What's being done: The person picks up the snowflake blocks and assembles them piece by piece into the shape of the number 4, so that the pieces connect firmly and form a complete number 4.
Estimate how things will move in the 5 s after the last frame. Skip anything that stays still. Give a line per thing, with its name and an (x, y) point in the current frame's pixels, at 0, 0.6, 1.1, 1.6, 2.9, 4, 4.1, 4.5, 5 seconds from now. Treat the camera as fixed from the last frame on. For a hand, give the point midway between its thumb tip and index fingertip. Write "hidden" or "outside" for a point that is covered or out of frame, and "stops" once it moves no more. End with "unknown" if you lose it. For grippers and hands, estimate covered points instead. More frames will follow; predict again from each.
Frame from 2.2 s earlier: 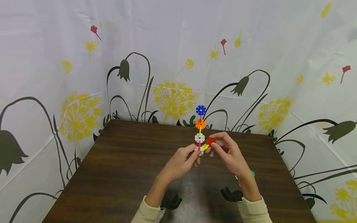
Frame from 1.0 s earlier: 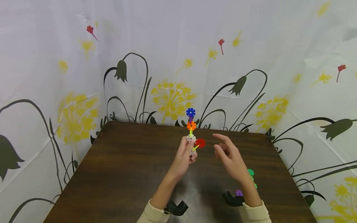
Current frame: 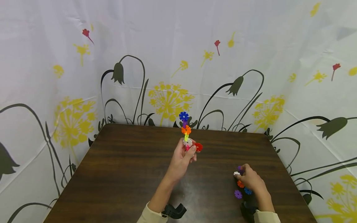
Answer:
multicolored snowflake block assembly: (187, 141) (188, 142) (185, 140) (190, 142) (189, 141) (175, 142) (175, 142) (180, 144) (177, 139)
white snowflake block: (237, 174) (237, 172) (226, 166) (216, 144) (195, 143) (190, 141) (189, 141) (195, 140) (191, 133)
dark purple snowflake block: (240, 169) (240, 169) (240, 169) (240, 169) (240, 169) (240, 169) (240, 169) (239, 166) (229, 162)
left hand: (189, 145) (188, 146) (185, 144) (190, 146) (185, 145) (179, 144) (180, 145) (183, 145) (181, 140)
right hand: (230, 171) (230, 173) (220, 166) (212, 146) (194, 144) (231, 162) (232, 164) (232, 165) (223, 160)

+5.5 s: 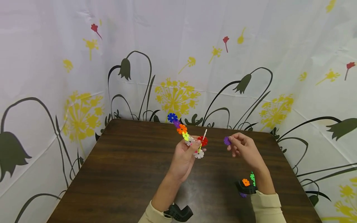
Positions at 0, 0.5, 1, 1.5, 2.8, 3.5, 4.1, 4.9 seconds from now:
multicolored snowflake block assembly: (189, 139) (191, 139) (192, 140) (190, 139) (188, 134) (174, 131) (176, 131) (182, 133)
white snowflake block: (205, 134) (209, 138) (210, 139) (207, 139) (205, 133) (190, 126) (191, 126) (197, 131)
dark purple snowflake block: (227, 141) (221, 132) (217, 133) (214, 134) (210, 128) (192, 120) (194, 119) (200, 125)
light purple snowflake block: (244, 195) (244, 195) (244, 195) (244, 195) (244, 195) (244, 195) (242, 190) (241, 167)
left hand: (193, 140) (195, 141) (196, 142) (193, 141) (192, 135) (180, 128) (181, 129) (186, 133)
right hand: (222, 139) (215, 131) (212, 131) (207, 133) (217, 127) (231, 181) (234, 190) (231, 167)

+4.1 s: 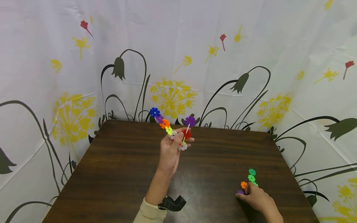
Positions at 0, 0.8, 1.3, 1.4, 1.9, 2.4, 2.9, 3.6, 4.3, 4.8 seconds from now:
multicolored snowflake block assembly: (172, 133) (178, 136) (174, 138) (174, 138) (170, 138) (170, 138) (171, 139) (169, 141) (163, 138) (166, 138)
white snowflake block: (187, 128) (194, 133) (190, 133) (190, 133) (187, 132) (186, 132) (186, 133) (186, 135) (178, 130) (179, 132)
dark purple snowflake block: (190, 121) (197, 127) (194, 127) (193, 127) (191, 127) (191, 127) (191, 127) (191, 130) (180, 124) (181, 125)
light purple snowflake block: (240, 193) (240, 170) (228, 134) (223, 129) (203, 121) (196, 123) (192, 125) (190, 127) (181, 118) (186, 118)
left hand: (177, 131) (182, 135) (180, 136) (179, 136) (176, 135) (174, 134) (175, 135) (175, 138) (168, 134) (168, 136)
right hand: (232, 192) (229, 169) (212, 130) (209, 125) (192, 118) (190, 120) (189, 122) (187, 125) (209, 144) (240, 161)

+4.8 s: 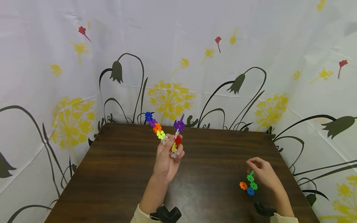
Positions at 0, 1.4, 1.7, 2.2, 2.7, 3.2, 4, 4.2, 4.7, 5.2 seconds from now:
multicolored snowflake block assembly: (164, 139) (172, 142) (179, 143) (179, 142) (177, 142) (177, 142) (178, 143) (174, 143) (171, 143) (177, 145)
white snowflake block: (177, 133) (189, 141) (196, 144) (196, 145) (194, 145) (194, 145) (195, 147) (192, 146) (188, 145) (193, 146)
dark purple snowflake block: (179, 126) (193, 135) (201, 138) (202, 141) (200, 142) (201, 142) (201, 145) (199, 145) (195, 142) (198, 140)
light purple snowflake block: (182, 118) (197, 130) (207, 133) (209, 138) (208, 139) (208, 140) (208, 142) (207, 143) (202, 139) (204, 136)
dark green snowflake block: (251, 173) (250, 169) (240, 164) (230, 142) (220, 136) (217, 136) (215, 140) (212, 141) (208, 136) (209, 131)
left hand: (166, 137) (176, 142) (183, 143) (184, 145) (182, 145) (182, 146) (183, 147) (180, 146) (177, 145) (181, 144)
right hand: (238, 161) (243, 168) (233, 160) (225, 141) (217, 136) (214, 136) (211, 139) (209, 140) (205, 135) (203, 131)

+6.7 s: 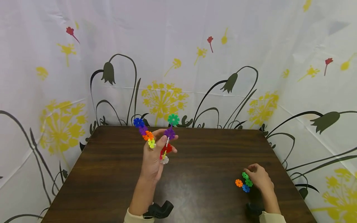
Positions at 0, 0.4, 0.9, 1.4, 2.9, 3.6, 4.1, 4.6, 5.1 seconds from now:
multicolored snowflake block assembly: (156, 147) (157, 148) (156, 149) (160, 150) (163, 154) (170, 155) (162, 153) stops
white snowflake block: (168, 141) (170, 143) (170, 142) (174, 144) (176, 147) (183, 149) (175, 146) (176, 148) (175, 149)
dark purple snowflake block: (170, 134) (173, 135) (171, 134) (177, 137) (177, 140) (186, 142) (176, 138) (176, 140) (176, 142)
light purple snowflake block: (171, 127) (175, 129) (173, 128) (179, 131) (179, 134) (189, 137) (178, 133) stops
dark green snowflake block: (173, 120) (176, 122) (175, 121) (182, 124) (180, 127) (191, 132) (179, 126) stops
light green snowflake block: (245, 175) (246, 174) (246, 173) (243, 169) (191, 139) (191, 142) (184, 139) (191, 142) (192, 145)
left hand: (160, 134) (162, 137) (161, 137) (166, 138) (167, 139) (177, 143) (167, 139) (166, 140) (166, 142)
right hand: (238, 167) (237, 171) (237, 173) (234, 169) (185, 143) (188, 144) (201, 151) (229, 179) (230, 182)

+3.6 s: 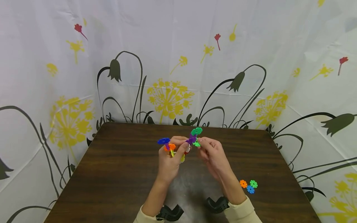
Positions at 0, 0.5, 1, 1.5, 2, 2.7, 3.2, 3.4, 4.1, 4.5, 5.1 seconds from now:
multicolored snowflake block assembly: (175, 154) (167, 152) (169, 152) (168, 153) (166, 153) (171, 152) (176, 154) (176, 154) (173, 154) (175, 154) (176, 153)
white snowflake block: (187, 148) (179, 145) (180, 147) (179, 148) (176, 146) (182, 145) (188, 149) (188, 150) (184, 151) (186, 149) (189, 148)
dark purple snowflake block: (191, 141) (180, 137) (181, 139) (180, 141) (176, 138) (183, 137) (189, 140) (189, 142) (186, 143) (188, 141) (190, 141)
light purple snowflake block: (194, 137) (182, 132) (182, 133) (182, 134) (177, 132) (185, 132) (191, 135) (191, 137) (188, 137) (189, 135) (193, 135)
dark green snowflake block: (196, 131) (184, 125) (184, 126) (183, 127) (177, 125) (186, 125) (192, 128) (192, 130) (190, 131) (191, 128) (195, 128)
light green snowflake block: (196, 144) (188, 139) (190, 141) (189, 143) (184, 140) (192, 141) (198, 145) (198, 146) (194, 146) (196, 145) (198, 144)
orange snowflake block: (243, 184) (243, 184) (243, 184) (244, 184) (243, 185) (222, 150) (211, 145) (208, 146) (201, 148) (203, 146) (204, 146)
left hand: (181, 143) (172, 138) (171, 139) (171, 141) (167, 138) (174, 137) (179, 141) (180, 142) (177, 143) (177, 140) (181, 142)
right hand: (192, 144) (205, 150) (233, 179) (234, 183) (234, 180) (218, 149) (208, 145) (205, 146) (197, 148) (202, 146) (240, 175)

